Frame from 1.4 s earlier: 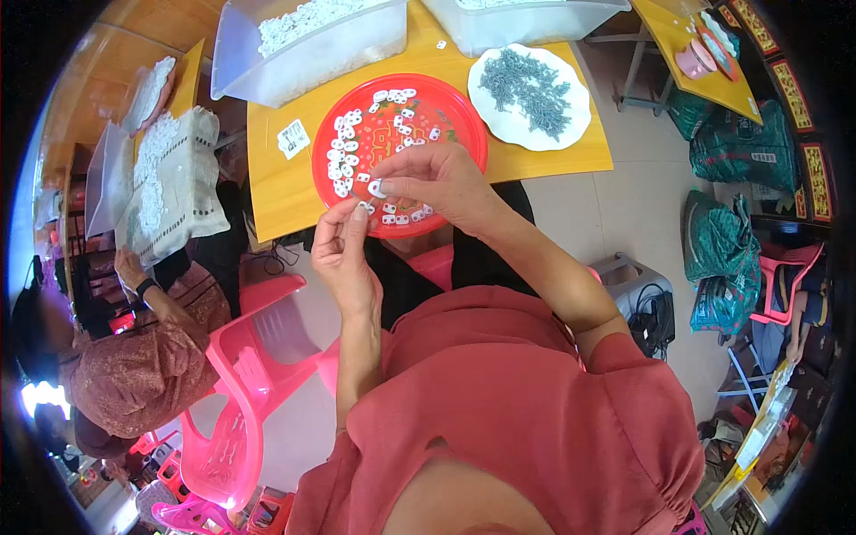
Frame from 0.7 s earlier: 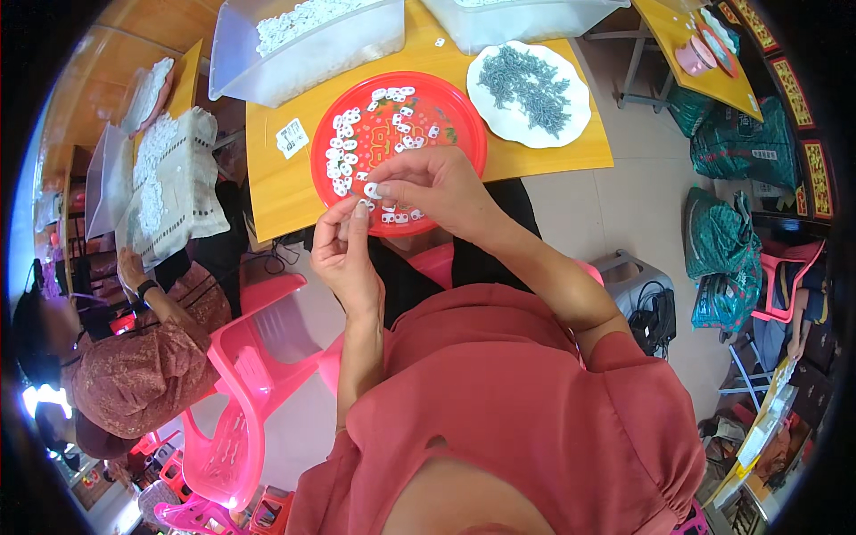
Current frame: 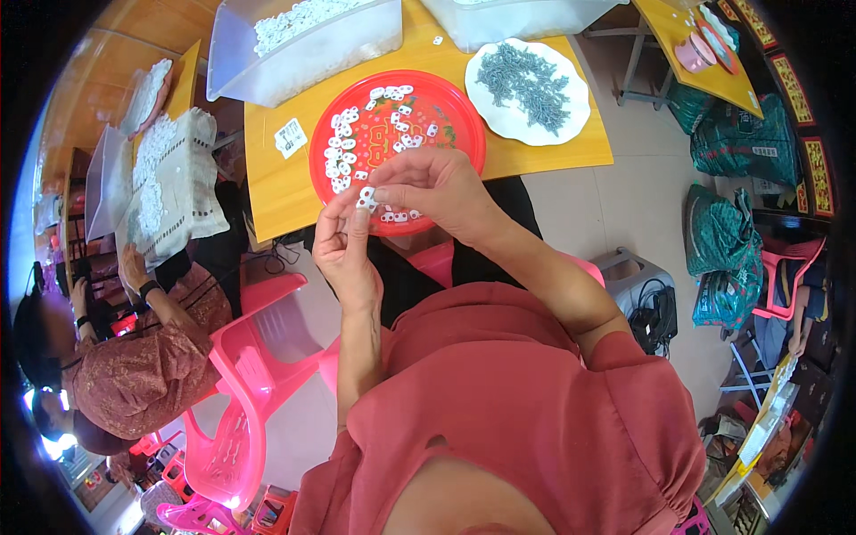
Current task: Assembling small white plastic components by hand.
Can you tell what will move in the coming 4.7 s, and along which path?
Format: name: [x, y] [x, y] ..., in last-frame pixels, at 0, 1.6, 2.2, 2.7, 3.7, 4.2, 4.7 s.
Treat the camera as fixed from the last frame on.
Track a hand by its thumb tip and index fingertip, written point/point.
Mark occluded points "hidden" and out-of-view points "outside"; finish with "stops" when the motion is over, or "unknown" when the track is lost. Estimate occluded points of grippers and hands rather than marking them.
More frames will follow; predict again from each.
white plastic two-hole cover: [368, 194] [376, 206] [385, 216] [395, 206] [392, 210] [386, 216] [385, 221]
white plastic base piece: [365, 205] [375, 214] [386, 224] [397, 213] [393, 219] [387, 226] [386, 228]
left hand: [362, 209]/[357, 193] [365, 214]/[381, 190] [370, 222]/[394, 191] [380, 212]/[403, 193] [388, 216]/[397, 192] [367, 226]/[392, 197] [373, 230]/[395, 201]
right hand: [387, 196]/[378, 181] [385, 224]/[391, 213] [394, 227]/[399, 212] [398, 223]/[412, 208] [408, 205]/[409, 234] [400, 235]/[407, 214] [398, 241]/[404, 218]

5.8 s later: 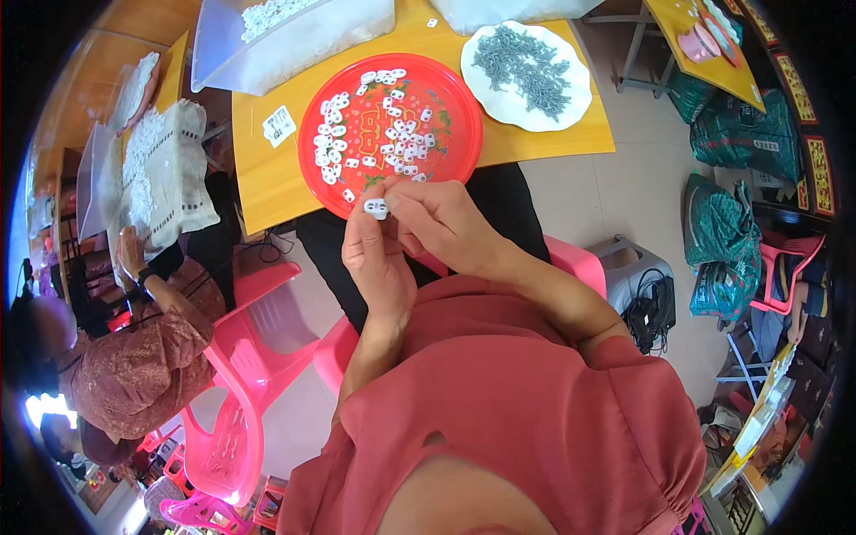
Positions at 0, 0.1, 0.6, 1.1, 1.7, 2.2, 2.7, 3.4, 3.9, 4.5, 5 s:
left hand: [357, 215]/[381, 183] [365, 216]/[385, 184] [376, 212]/[386, 187] [378, 205]/[375, 176] outside outside [241, 267]/[247, 274] [342, 201]/[330, 203] [377, 222]/[348, 222] [380, 219]/[351, 214] [382, 220]/[354, 215]
right hand: [397, 204]/[388, 215] [396, 204]/[389, 224] [405, 195]/[398, 233] [397, 197]/[400, 228] [387, 103]/[377, 118] [435, 185]/[428, 199] [450, 135]/[446, 133] [363, 124]/[362, 115] [438, 175]/[440, 164] [424, 181]/[428, 176] [422, 180]/[427, 174]

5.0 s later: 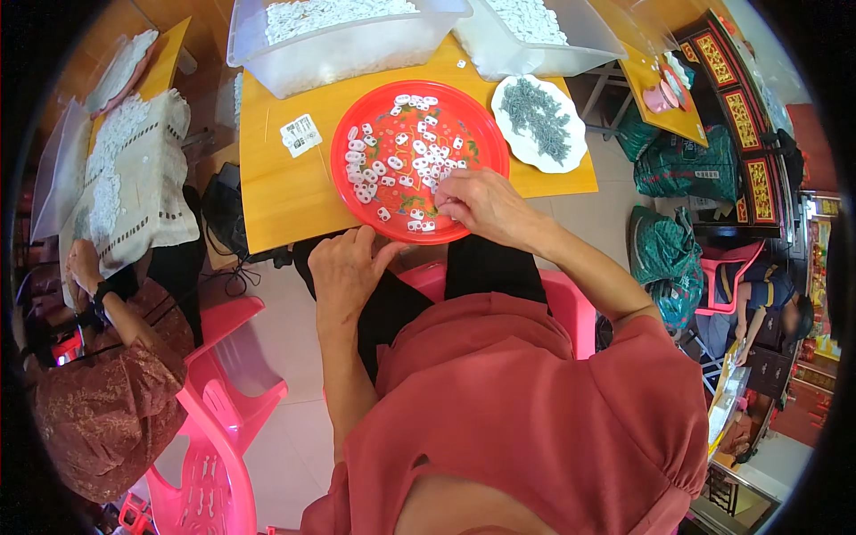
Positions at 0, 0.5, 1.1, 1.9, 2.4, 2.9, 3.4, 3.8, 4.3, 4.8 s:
tiny metal spring: hidden hidden hidden hidden [447, 211] [452, 217] [451, 213] [460, 215] [466, 196] [461, 205]
left hand: [405, 246]/[374, 241] [405, 247]/[373, 238] [407, 250]/[370, 248] [366, 222]/[347, 226] [360, 133]/[352, 133] [361, 137]/[352, 132] [373, 128]/[366, 122] [393, 132]/[393, 134] [453, 206]/[453, 190] [452, 216]/[449, 200]
right hand: [451, 209]/[456, 203] [445, 221]/[451, 211] [439, 215]/[441, 208] [430, 211]/[435, 202] [463, 219]/[460, 211] [466, 227]/[464, 219] [466, 225]/[462, 216] [473, 223]/[469, 214] [481, 208]/[477, 196] [475, 216]/[467, 197]

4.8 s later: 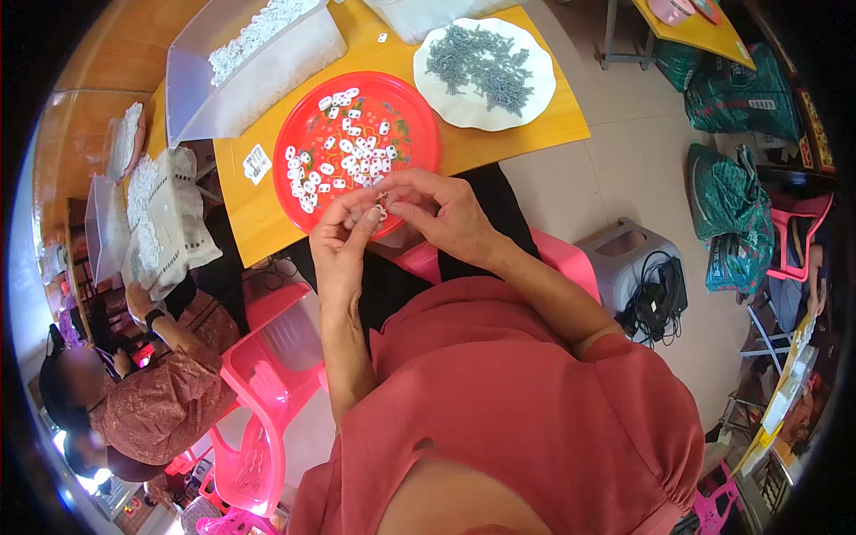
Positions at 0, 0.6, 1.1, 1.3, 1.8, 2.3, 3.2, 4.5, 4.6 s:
white plastic base piece: [380, 213] [379, 213] [385, 209] [390, 215] [405, 202] [397, 193] [401, 196] [269, 240] [270, 240]
tiny metal spring: [383, 199] [382, 201] hidden hidden hidden [401, 191] [404, 193] hidden hidden
left hand: [379, 211]/[377, 194] [380, 211]/[373, 190] [386, 206]/[378, 189] [396, 208]/[388, 192] [402, 199]/[401, 197] [399, 195]/[397, 195] [403, 199]/[401, 191] [268, 244]/[265, 236] [268, 244]/[265, 236]
right hand: [401, 207]/[389, 188] [399, 208]/[389, 186] [400, 202]/[393, 182] [410, 203]/[415, 189] [415, 193]/[434, 185] [413, 190]/[415, 177] [417, 189]/[418, 190] [310, 148]/[324, 138] [310, 148]/[325, 139]

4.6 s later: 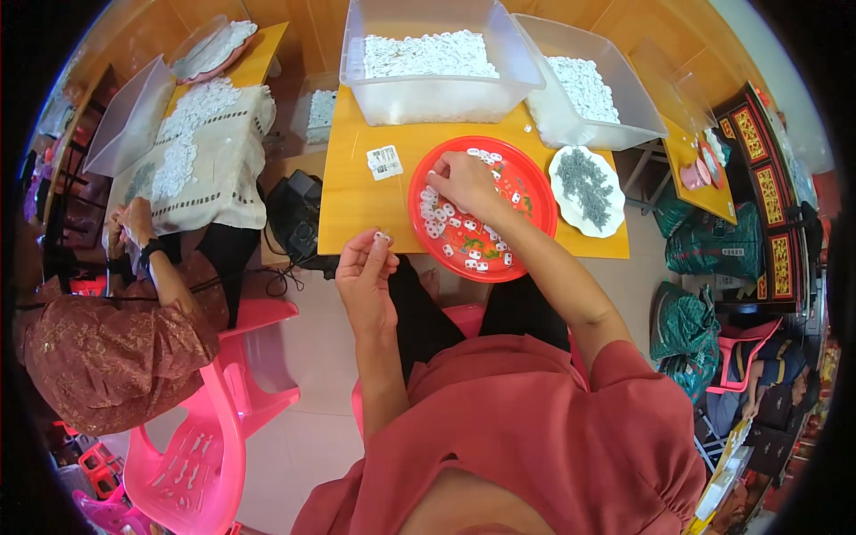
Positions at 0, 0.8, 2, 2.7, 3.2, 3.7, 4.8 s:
white plastic base piece: [383, 238] [418, 240] [424, 244] [433, 241] [441, 254] [438, 255] [487, 254]
white plastic two-hole cover: hidden hidden [437, 231] [437, 234] [449, 247] [442, 246] [488, 246]
left hand: [381, 241]/[377, 231] [414, 241]/[416, 234] [423, 245]/[419, 235] [432, 245]/[425, 237] [448, 254]/[453, 236] [436, 254]/[445, 227] [475, 252]/[478, 229]
right hand: [433, 179]/[445, 178] [451, 246]/[442, 235] [448, 235]/[439, 226] [449, 238]/[443, 226] [467, 248]/[468, 233] [477, 246]/[468, 257] [507, 247]/[498, 262]

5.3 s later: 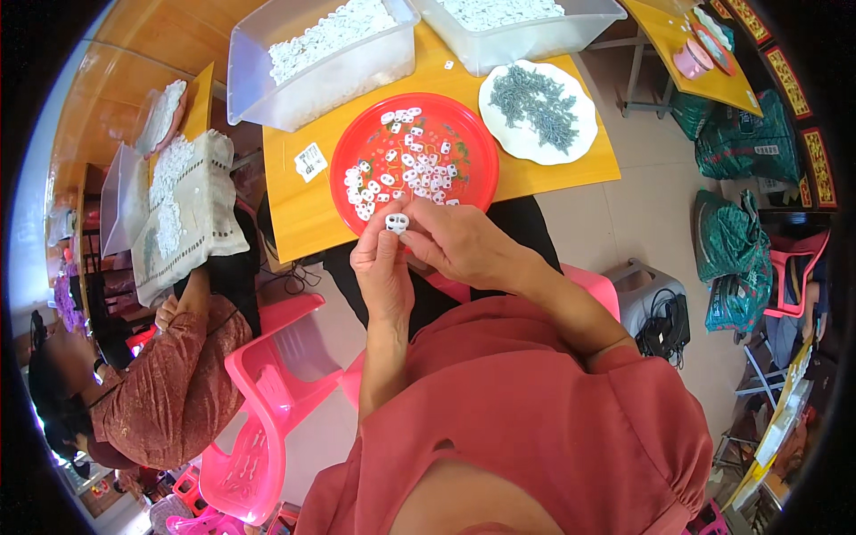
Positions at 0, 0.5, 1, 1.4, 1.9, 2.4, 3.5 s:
white plastic base piece: [397, 229] [409, 241] [422, 232] [411, 248] [413, 283] [442, 290] [438, 292]
white plastic two-hole cover: [397, 221] [407, 233] [421, 226] [409, 243] [410, 280] [439, 288] [437, 289]
left hand: [384, 228]/[393, 202] [391, 236]/[417, 211] [411, 229]/[428, 209] [398, 250]/[407, 220] [416, 287]/[418, 261] [440, 297]/[447, 276] [384, 317]/[387, 298]
right hand: [408, 238]/[417, 225] [413, 247]/[425, 234] [421, 242]/[433, 230] [419, 256]/[418, 240] [425, 281]/[426, 292] [454, 284]/[445, 302] [449, 283]/[451, 300]

